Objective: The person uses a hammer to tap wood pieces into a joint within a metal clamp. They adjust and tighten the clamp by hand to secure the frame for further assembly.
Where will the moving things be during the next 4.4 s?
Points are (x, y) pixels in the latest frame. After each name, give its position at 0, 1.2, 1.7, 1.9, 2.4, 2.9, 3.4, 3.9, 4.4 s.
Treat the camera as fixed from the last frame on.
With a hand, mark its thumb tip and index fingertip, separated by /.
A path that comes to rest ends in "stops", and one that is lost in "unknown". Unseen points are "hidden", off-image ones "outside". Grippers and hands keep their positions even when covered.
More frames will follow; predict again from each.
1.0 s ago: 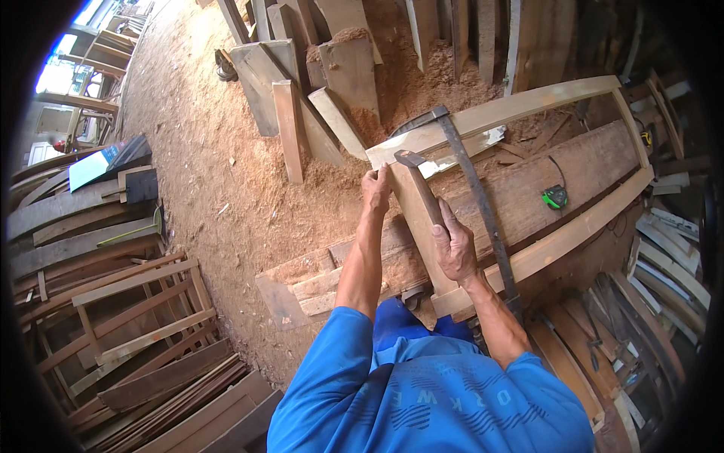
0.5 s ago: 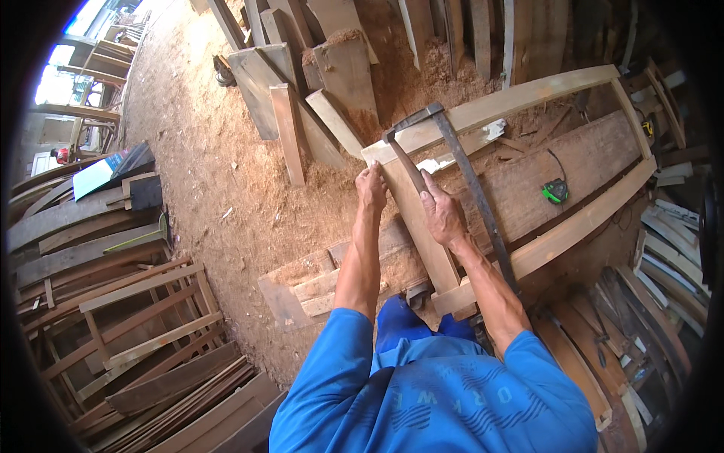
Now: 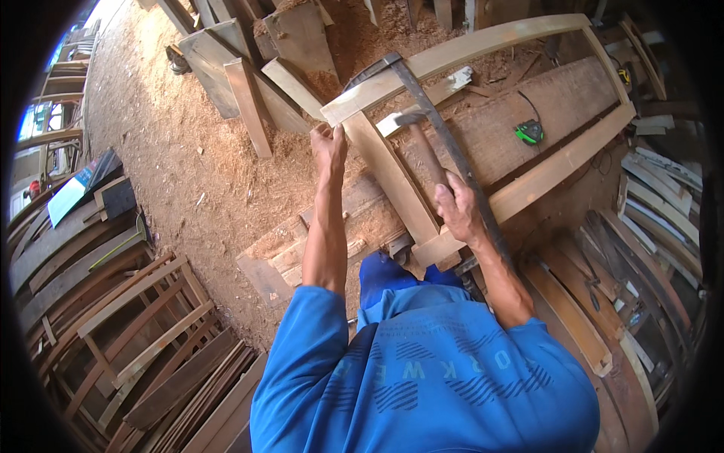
wooden-handled hammer: (428, 153) (548, 181) (543, 188) stops
long metal bar clamp: (464, 166) (464, 166) (492, 213) (493, 213) (491, 211) (489, 217) (491, 213) stops
left hand: (339, 126)/(333, 127) (418, 240)/(416, 245) (420, 232)/(418, 239) (413, 235)/(411, 239) (409, 234)/(408, 240) (405, 232)/(405, 232) (406, 233)/(404, 237) stops
right hand: (440, 186)/(436, 182) (535, 211)/(550, 196) (460, 290)/(465, 282) (453, 288)/(456, 293) (454, 292)/(455, 291) (448, 285)/(452, 279) (451, 288)/(455, 282) (452, 286)/(456, 272) (455, 290)/(460, 280)

